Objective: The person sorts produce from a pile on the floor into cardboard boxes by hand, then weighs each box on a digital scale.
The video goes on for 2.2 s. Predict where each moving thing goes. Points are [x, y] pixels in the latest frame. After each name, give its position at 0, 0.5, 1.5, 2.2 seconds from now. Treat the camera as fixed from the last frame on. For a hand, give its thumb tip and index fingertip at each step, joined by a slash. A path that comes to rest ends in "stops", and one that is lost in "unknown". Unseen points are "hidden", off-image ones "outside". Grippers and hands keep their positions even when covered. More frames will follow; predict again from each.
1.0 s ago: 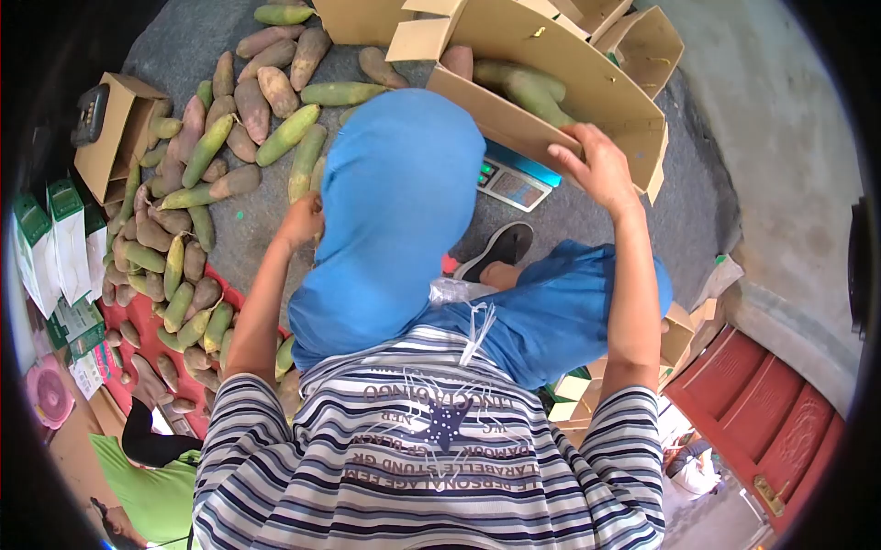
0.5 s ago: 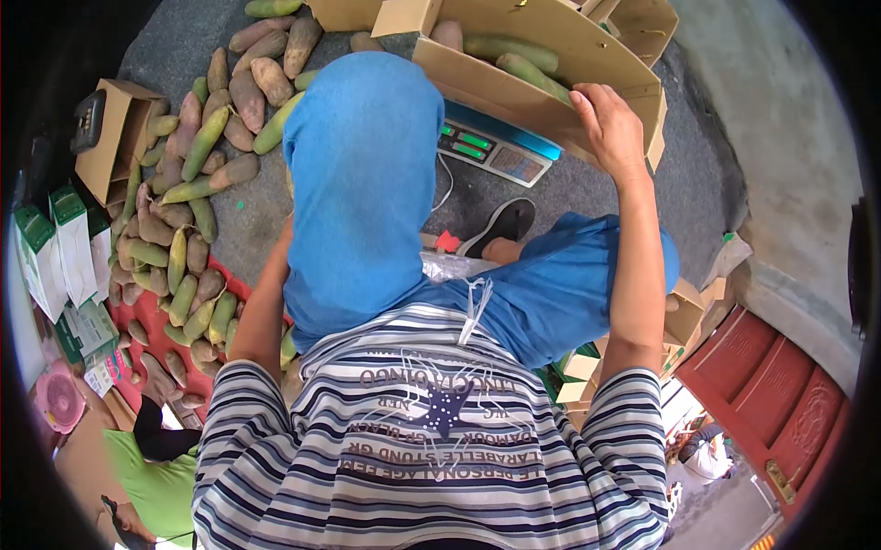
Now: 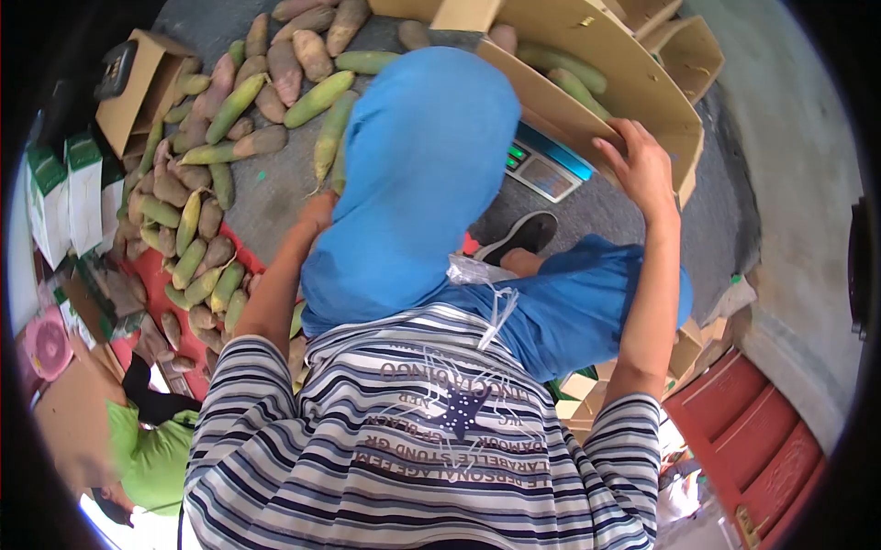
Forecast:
left hand: [342, 207]/[336, 198] [349, 188]/[341, 181] [506, 91]/[514, 46] [531, 99]/[532, 67]
right hand: [603, 141]/[614, 127] [601, 145]/[611, 130] [683, 264]/[687, 260] [688, 268]/[690, 266]

